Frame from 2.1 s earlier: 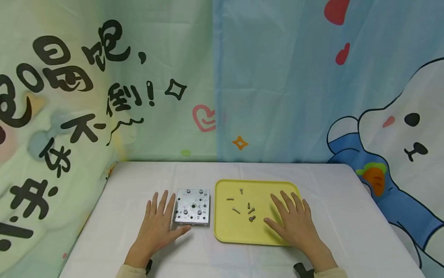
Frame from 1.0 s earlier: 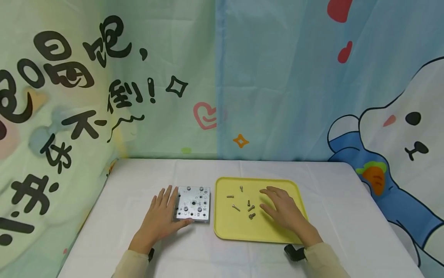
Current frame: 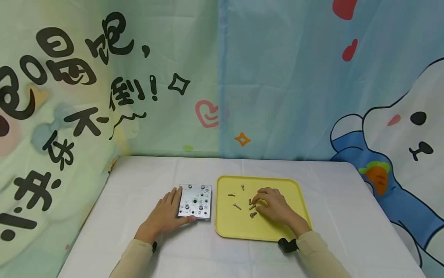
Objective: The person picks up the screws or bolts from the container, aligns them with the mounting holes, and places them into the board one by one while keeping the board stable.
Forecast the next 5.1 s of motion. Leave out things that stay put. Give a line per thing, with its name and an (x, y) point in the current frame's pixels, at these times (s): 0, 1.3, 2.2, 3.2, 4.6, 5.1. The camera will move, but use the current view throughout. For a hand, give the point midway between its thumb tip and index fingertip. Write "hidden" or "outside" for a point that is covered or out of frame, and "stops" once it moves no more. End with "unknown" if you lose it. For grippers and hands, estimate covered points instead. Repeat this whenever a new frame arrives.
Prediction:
short silver screw: (253, 207) (254, 205) (232, 198) (207, 199) stops
right hand: (267, 201) (267, 198) (246, 193) (223, 192) (257, 188) (265, 198)

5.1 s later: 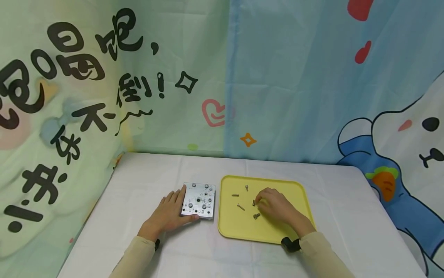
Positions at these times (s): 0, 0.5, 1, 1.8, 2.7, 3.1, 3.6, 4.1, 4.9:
thick silver bolt: (257, 216) (256, 215) (255, 214) (250, 209) (222, 196) (207, 195) (199, 198) stops
right hand: (269, 200) (267, 212) (266, 211) (261, 205) (235, 193) (223, 192) (215, 192) (214, 193) (243, 190)

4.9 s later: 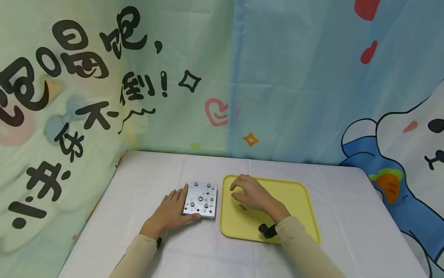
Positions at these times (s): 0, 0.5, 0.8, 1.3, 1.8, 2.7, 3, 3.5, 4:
short silver screw: (256, 202) (256, 202) (256, 202) (257, 201) (257, 202) (246, 202) (240, 201) (230, 201) (220, 203)
right hand: (245, 190) (266, 194) (271, 198) (270, 200) (272, 199) (260, 198) (255, 197) (246, 197) (237, 198)

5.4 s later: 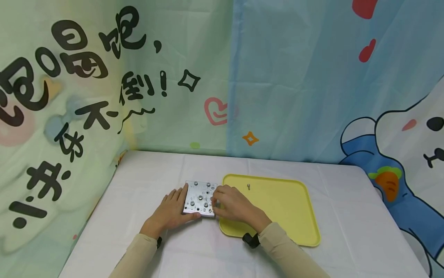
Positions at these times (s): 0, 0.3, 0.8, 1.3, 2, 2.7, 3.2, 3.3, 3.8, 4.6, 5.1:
small silver screw: (248, 186) (248, 186) (248, 186) (248, 186) (250, 187) (250, 188) (244, 188) (241, 187) (229, 184) (214, 188) (214, 187)
right hand: (229, 203) (238, 196) (254, 186) (260, 180) (262, 183) (264, 186) (257, 184) (255, 183) (243, 182) (230, 184) (228, 183)

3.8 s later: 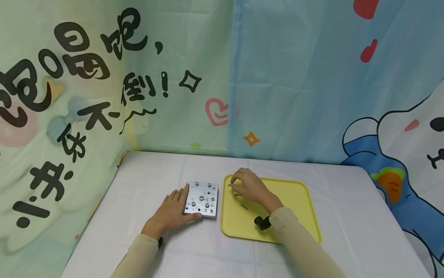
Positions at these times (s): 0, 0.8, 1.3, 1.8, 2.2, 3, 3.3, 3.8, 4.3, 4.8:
small silver screw: (230, 185) (215, 188) stops
medium silver screw: (237, 195) (237, 195) (237, 195) (237, 195) (237, 195) (238, 194) (238, 194) (238, 195) (235, 192) (223, 190)
right hand: (245, 182) (231, 184) (229, 184) (240, 182) (251, 186) (254, 191) (254, 191) (254, 190) (250, 186) (239, 184)

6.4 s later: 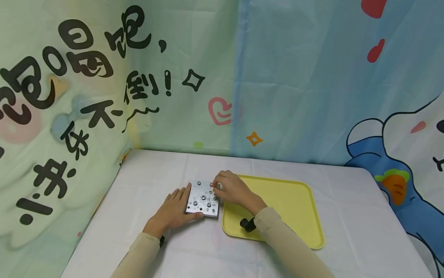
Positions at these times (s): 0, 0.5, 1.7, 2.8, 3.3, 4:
long silver screw: (246, 206) (246, 206) (244, 204) (239, 199) (223, 197) (202, 206)
right hand: (229, 186) (247, 190) (256, 201) (253, 194) (238, 193) (220, 199)

